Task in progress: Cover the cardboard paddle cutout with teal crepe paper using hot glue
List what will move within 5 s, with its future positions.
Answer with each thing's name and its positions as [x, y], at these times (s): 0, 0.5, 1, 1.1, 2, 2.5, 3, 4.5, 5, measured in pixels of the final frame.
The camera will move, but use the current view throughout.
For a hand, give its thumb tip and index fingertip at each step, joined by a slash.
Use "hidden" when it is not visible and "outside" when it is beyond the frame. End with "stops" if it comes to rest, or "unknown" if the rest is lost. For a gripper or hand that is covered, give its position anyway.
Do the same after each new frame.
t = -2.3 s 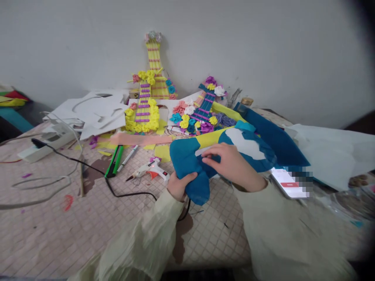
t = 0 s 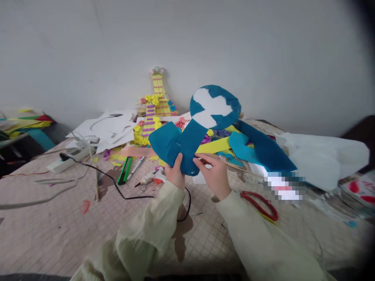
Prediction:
teal paper-covered cardboard paddle: [193, 134] [188, 147] [206, 143] [209, 144] [190, 185] [203, 183] stops
left hand: [182, 153]/[177, 151] [177, 160]/[172, 160] [174, 159]/[166, 148] [181, 163]/[170, 145] [143, 248]/[148, 211] [191, 206]/[196, 193] [200, 195]/[199, 194] [208, 205]/[209, 197] [211, 224]/[216, 206]
right hand: [197, 160]/[194, 156] [192, 169]/[190, 165] [213, 161]/[212, 157] [217, 165]/[216, 160] [216, 211]/[209, 205] [219, 201]/[214, 196] [214, 196]/[210, 191] [217, 206]/[211, 199] [219, 204]/[213, 199]

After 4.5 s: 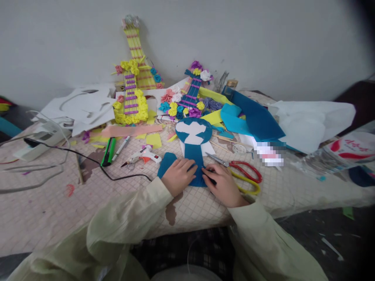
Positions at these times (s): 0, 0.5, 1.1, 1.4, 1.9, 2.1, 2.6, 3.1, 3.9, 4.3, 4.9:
left hand: [197, 177]/[198, 169] [200, 193]/[205, 177] [199, 191]/[204, 173] [197, 190]/[203, 175] [198, 190]/[204, 176] [198, 191]/[205, 177] [198, 190]/[206, 177] [198, 190]/[206, 176] [199, 188]/[204, 175] [199, 187]/[205, 175] [200, 183]/[205, 176]
right hand: [206, 177]/[200, 171] [208, 175]/[202, 171] [211, 187]/[204, 183] [209, 187]/[203, 182] [206, 191]/[201, 185] [206, 192]/[200, 185] [206, 195]/[199, 187] [207, 195]/[200, 187] [206, 190]/[199, 184] [211, 176]/[204, 172] [206, 170]/[205, 166]

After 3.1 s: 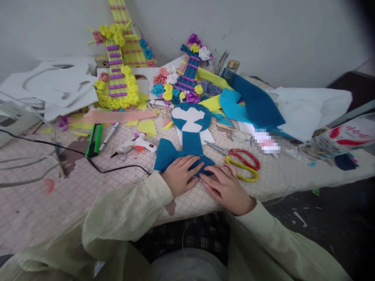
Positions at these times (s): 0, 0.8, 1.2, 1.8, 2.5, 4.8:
teal paper-covered cardboard paddle: [191, 143] [193, 142] [192, 142] [191, 141] [209, 127] [193, 121]
left hand: [198, 179]/[205, 165] [199, 177]/[203, 164] [198, 177]/[204, 164] [199, 172]/[204, 165] [179, 176]/[191, 168] unknown
right hand: [207, 184]/[199, 176] [206, 180]/[198, 173] [211, 165]/[203, 161] [205, 159]/[204, 154] [223, 145]/[222, 138] [189, 139]/[185, 137]

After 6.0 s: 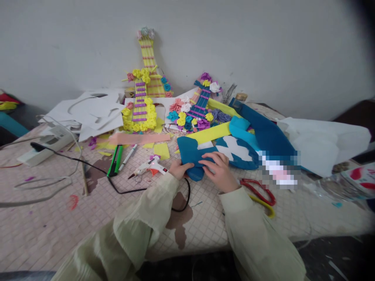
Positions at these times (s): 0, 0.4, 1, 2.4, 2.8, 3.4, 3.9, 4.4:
white hot glue gun: [150, 165] [150, 165] [150, 165] [149, 166] [146, 159] [258, 225] [251, 203] [231, 189]
left hand: [196, 163]/[193, 163] [195, 164]/[193, 164] [189, 159]/[185, 165] unknown
right hand: [204, 166]/[198, 164] [202, 166]/[199, 167] [204, 167]/[200, 168] [154, 176]/[160, 169] [156, 168]/[157, 165] [243, 235]/[236, 223] [234, 205]/[230, 202] [220, 189]/[217, 195]

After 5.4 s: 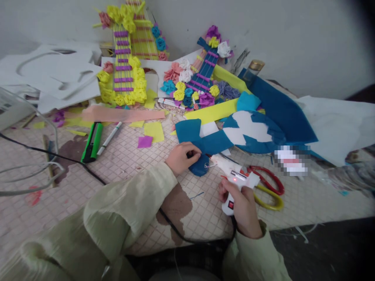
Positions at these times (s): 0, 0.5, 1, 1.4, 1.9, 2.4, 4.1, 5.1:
teal paper-covered cardboard paddle: [215, 142] [215, 142] [215, 142] [215, 142] [214, 142] [215, 144] [219, 134] [219, 134]
white hot glue gun: [236, 176] [236, 176] [236, 175] [237, 177] [237, 177] [249, 183] [177, 184] [118, 171]
left hand: [199, 154]/[201, 156] [199, 154]/[201, 156] [199, 155]/[201, 156] [199, 154]/[202, 156] [200, 155]/[202, 156] [200, 157]/[202, 158] [173, 222]/[174, 183] [103, 196]/[113, 184]
right hand: [223, 179]/[224, 191] [223, 178]/[225, 193] [223, 179]/[226, 196] [224, 180]/[227, 199] [222, 180]/[225, 194] [234, 185]/[234, 199] [174, 215]/[165, 178] [259, 138]/[251, 134]

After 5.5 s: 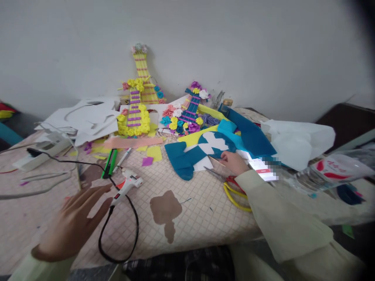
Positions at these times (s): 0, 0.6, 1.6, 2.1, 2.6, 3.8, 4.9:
teal paper-covered cardboard paddle: [196, 155] [196, 154] [191, 155] [191, 155] [196, 154] [182, 124] [195, 159]
thin wooden stick: [219, 162] [218, 162] [190, 161] [243, 166] [231, 157] [229, 139] [280, 157]
left hand: [113, 204]/[118, 190] [187, 177]/[186, 166] [169, 175]/[176, 162] [175, 169]/[173, 159] [174, 163]/[168, 156] [163, 155]/[155, 149] [172, 168]/[177, 165]
right hand: [221, 161]/[221, 160] [227, 167]/[226, 170] [207, 152]/[206, 155] [248, 171]/[246, 171] [231, 154]/[230, 151] [233, 145]/[231, 145] [284, 156]/[284, 157]

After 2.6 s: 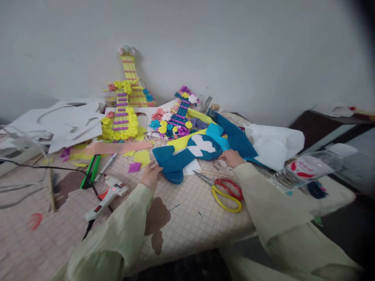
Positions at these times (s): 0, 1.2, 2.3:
teal paper-covered cardboard paddle: [185, 158] [170, 129] [183, 163]
thin wooden stick: [218, 159] [216, 143] [261, 159]
left hand: [162, 168]/[156, 161] [151, 160]/[142, 155] [160, 173]/[166, 170]
right hand: [218, 156]/[218, 154] [219, 148]/[218, 148] [264, 158]/[264, 159]

